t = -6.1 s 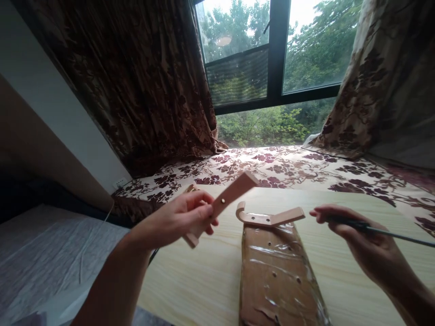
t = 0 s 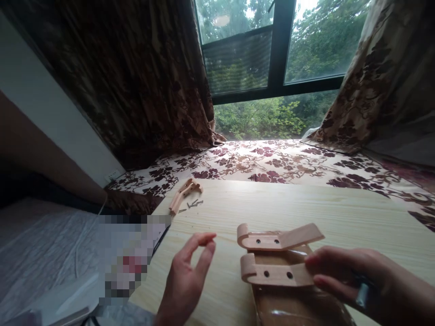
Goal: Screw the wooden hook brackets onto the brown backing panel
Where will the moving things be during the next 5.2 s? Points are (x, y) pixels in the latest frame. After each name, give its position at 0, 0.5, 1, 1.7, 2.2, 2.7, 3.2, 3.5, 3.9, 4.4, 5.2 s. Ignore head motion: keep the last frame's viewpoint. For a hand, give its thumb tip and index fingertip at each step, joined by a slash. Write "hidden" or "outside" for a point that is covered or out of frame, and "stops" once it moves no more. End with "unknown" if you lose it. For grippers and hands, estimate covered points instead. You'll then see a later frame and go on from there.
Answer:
wooden hook bracket: hidden hidden (287, 271) (300, 268) (298, 268) (298, 269) (299, 268) (299, 269) (297, 268) (294, 257) (300, 261)
black-handled screwdriver: hidden hidden (354, 276) (343, 275) (343, 275) (344, 275) (343, 276) (346, 275) (346, 272) (346, 246) (347, 247)
left hand: (212, 241)/(213, 234) (191, 202)/(187, 195) (207, 200)/(204, 201) (288, 265)/(293, 281) (279, 264)/(292, 268) (286, 266)/(293, 280) (287, 265)/(294, 281) (290, 263)/(293, 285) (287, 263)/(291, 285) (281, 251)/(290, 261) (284, 258)/(290, 268)

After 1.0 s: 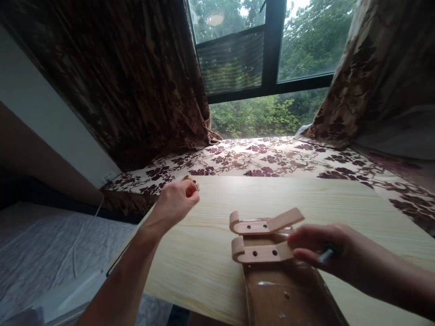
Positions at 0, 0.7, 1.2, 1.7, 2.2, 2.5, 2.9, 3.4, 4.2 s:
wooden hook bracket: (273, 253) (284, 249) (282, 249) (283, 249) (284, 249) (284, 249) (282, 249) (277, 238) (284, 241)
black-handled screwdriver: (330, 252) (321, 252) (321, 251) (322, 252) (321, 252) (323, 252) (323, 249) (321, 225) (323, 226)
left hand: (201, 194)/(199, 195) (274, 247)/(278, 260) (266, 247)/(278, 249) (272, 247)/(278, 259) (273, 247)/(279, 260) (275, 245)/(278, 263) (273, 244)/(276, 264) (267, 234)/(274, 241) (270, 240)/(275, 248)
right hand: (297, 255)/(296, 258) (301, 255)/(297, 256) (302, 256)/(297, 254) (300, 255)/(297, 253) (301, 254)/(295, 253) (301, 256)/(296, 255) (301, 254)/(292, 251) (294, 232)/(286, 237) (298, 232)/(292, 240)

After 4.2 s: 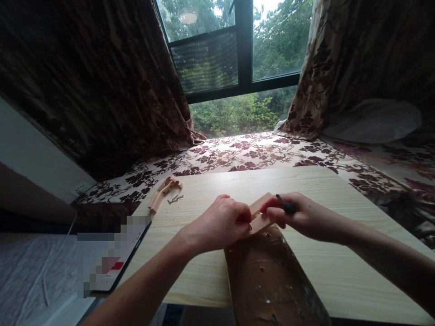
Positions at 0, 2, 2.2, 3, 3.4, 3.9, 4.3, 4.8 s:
wooden hook bracket: (257, 225) (258, 230) (258, 230) (258, 229) (256, 230) (257, 228) (243, 225) (243, 230)
black-handled screwdriver: (287, 206) hidden (286, 227) (270, 223) (260, 219) (256, 216) (254, 216) (250, 217)
left hand: (246, 226)/(250, 232) (253, 228)/(252, 241) (255, 231)/(252, 242) (251, 230)/(249, 242) (252, 227)/(253, 239) (250, 227)/(253, 233) (216, 244)/(221, 222) (223, 237)/(227, 230)

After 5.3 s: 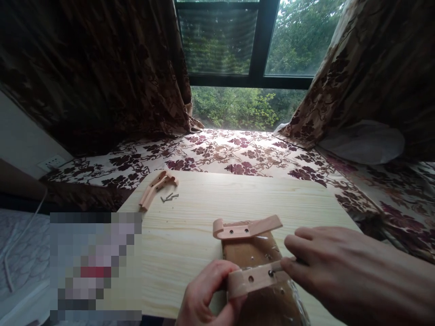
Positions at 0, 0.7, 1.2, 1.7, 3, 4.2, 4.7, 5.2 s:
wooden hook bracket: (264, 275) (264, 281) (262, 273) (255, 243) (255, 253) (250, 255) (251, 255) (254, 255)
black-handled screwdriver: (281, 269) (281, 276) (280, 266) hidden (268, 245) (261, 248) stops
small metal screw: (271, 273) (272, 279) (268, 270) hidden (261, 252) (256, 253) stops
left hand: (244, 291)/(244, 285) (242, 299)/(247, 285) (239, 293)/(243, 279) (236, 257)/(239, 249) (239, 255)/(239, 242) (228, 263)/(230, 255) (226, 264)/(219, 239) (277, 324)/(272, 285)
right hand: (312, 289)/(310, 296) (307, 290)/(304, 297) (301, 278)/(296, 285) unknown

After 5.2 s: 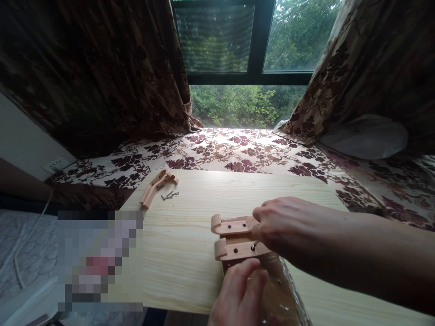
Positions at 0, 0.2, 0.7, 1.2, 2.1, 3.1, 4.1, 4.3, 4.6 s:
wooden hook bracket: (249, 248) (251, 249) (258, 248) (261, 247) hidden (265, 246) stops
black-handled screwdriver: (257, 241) (257, 241) (255, 241) (256, 241) (255, 222) (263, 226) (280, 216) (289, 213) (284, 215)
left hand: (272, 313)/(267, 277) (270, 295)/(260, 256) (262, 275)/(262, 250) (259, 273)/(258, 247) unknown
right hand: (269, 241)/(268, 254) (273, 238)/(268, 252) (268, 237)/(265, 249) (268, 233)/(257, 244) (258, 230)/(250, 225) (259, 232)/(261, 232) (265, 205)/(278, 213) (275, 199)/(286, 208) (270, 204)/(281, 210)

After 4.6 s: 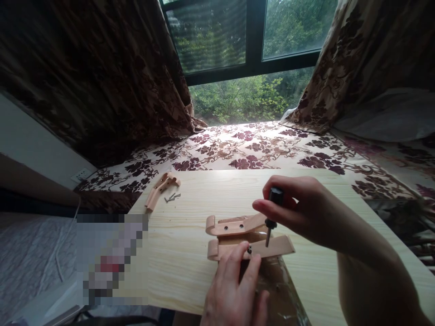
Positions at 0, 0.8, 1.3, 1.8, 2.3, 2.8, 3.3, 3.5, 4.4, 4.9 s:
black-handled screwdriver: (272, 217) (251, 223) (253, 223) (253, 226) (253, 229) (253, 228) (252, 228) (252, 231) (253, 235) (254, 237)
left hand: (252, 284)/(258, 257) (262, 282)/(256, 252) (266, 284)/(254, 252) (267, 284)/(255, 253) (266, 285)/(255, 252) (268, 284)/(256, 253) (270, 286)/(256, 252) (267, 281)/(256, 252) (267, 285)/(259, 253) (271, 288)/(260, 253)
right hand: (255, 206)/(271, 211) (237, 225)/(251, 227) (243, 231)/(252, 228) (247, 232)/(251, 230) (251, 238)/(253, 238) (248, 230)/(252, 231) (248, 228)/(251, 229) (248, 232)/(247, 225) (253, 238)/(249, 231) (252, 242)/(249, 235)

